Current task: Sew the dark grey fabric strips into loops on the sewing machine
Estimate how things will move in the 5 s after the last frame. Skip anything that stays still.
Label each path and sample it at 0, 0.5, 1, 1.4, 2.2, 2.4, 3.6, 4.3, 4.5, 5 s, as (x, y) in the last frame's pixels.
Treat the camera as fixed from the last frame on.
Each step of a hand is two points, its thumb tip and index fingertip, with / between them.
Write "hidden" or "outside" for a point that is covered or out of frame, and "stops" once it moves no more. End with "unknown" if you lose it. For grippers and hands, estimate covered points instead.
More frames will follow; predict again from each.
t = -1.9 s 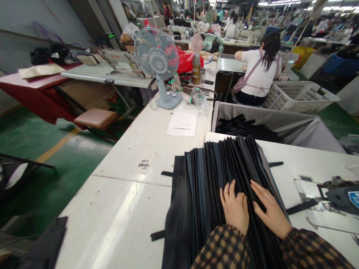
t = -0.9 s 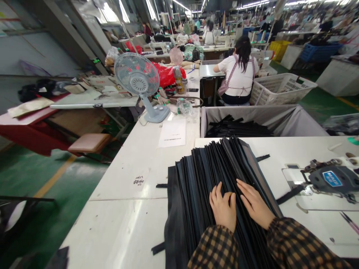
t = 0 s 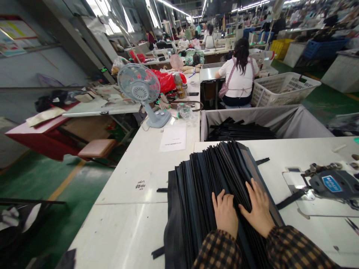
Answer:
left hand: (231, 204)/(236, 197) (237, 197)/(232, 186) (234, 201)/(229, 185) (238, 201)/(239, 202) (231, 202)/(233, 194) (236, 200)/(236, 200) (235, 205)/(234, 196) (234, 203)/(237, 202) (234, 206)/(235, 197) (236, 200)/(236, 198)
right hand: (243, 202)/(247, 184) (245, 202)/(247, 186) (245, 203)/(247, 188) (245, 204)/(247, 189) (246, 205)/(247, 189) (245, 205)/(246, 189) (248, 206)/(248, 191) stops

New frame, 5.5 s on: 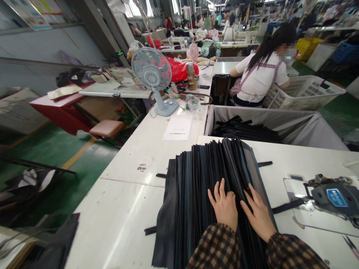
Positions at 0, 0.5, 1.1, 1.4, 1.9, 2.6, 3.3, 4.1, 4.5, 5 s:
stack of dark grey fabric strips: (215, 202) (215, 202) (216, 202) (215, 202) (215, 202) (216, 202) (217, 202) (220, 202) (223, 203) (224, 205)
left hand: (232, 195)/(233, 193) (234, 195)/(234, 196) (235, 194)/(234, 199) (230, 198)/(231, 192) (233, 196)/(233, 190) (231, 195)/(232, 188) (238, 197)/(239, 198) (253, 199)/(244, 191) (247, 194)/(247, 193) (248, 199)/(245, 191)
right hand: (244, 205)/(244, 191) (243, 205)/(244, 191) (242, 206)/(244, 191) (243, 206)/(244, 191) (244, 205)/(244, 191) (244, 206)/(244, 190) (245, 207)/(247, 192) (255, 206)/(254, 190) stops

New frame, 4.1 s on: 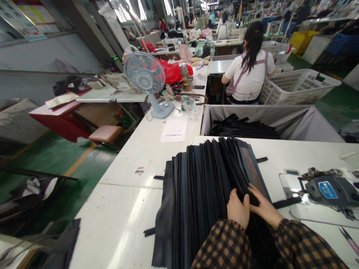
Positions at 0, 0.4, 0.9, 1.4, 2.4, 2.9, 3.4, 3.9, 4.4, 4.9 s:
left hand: (245, 197)/(237, 190) (239, 193)/(240, 191) (240, 197)/(238, 190) (241, 194)/(242, 193) (241, 197)/(237, 186) (239, 198)/(238, 187) (240, 196)/(238, 186) (237, 198)/(234, 184) (239, 197)/(238, 189) (242, 193)/(242, 195)

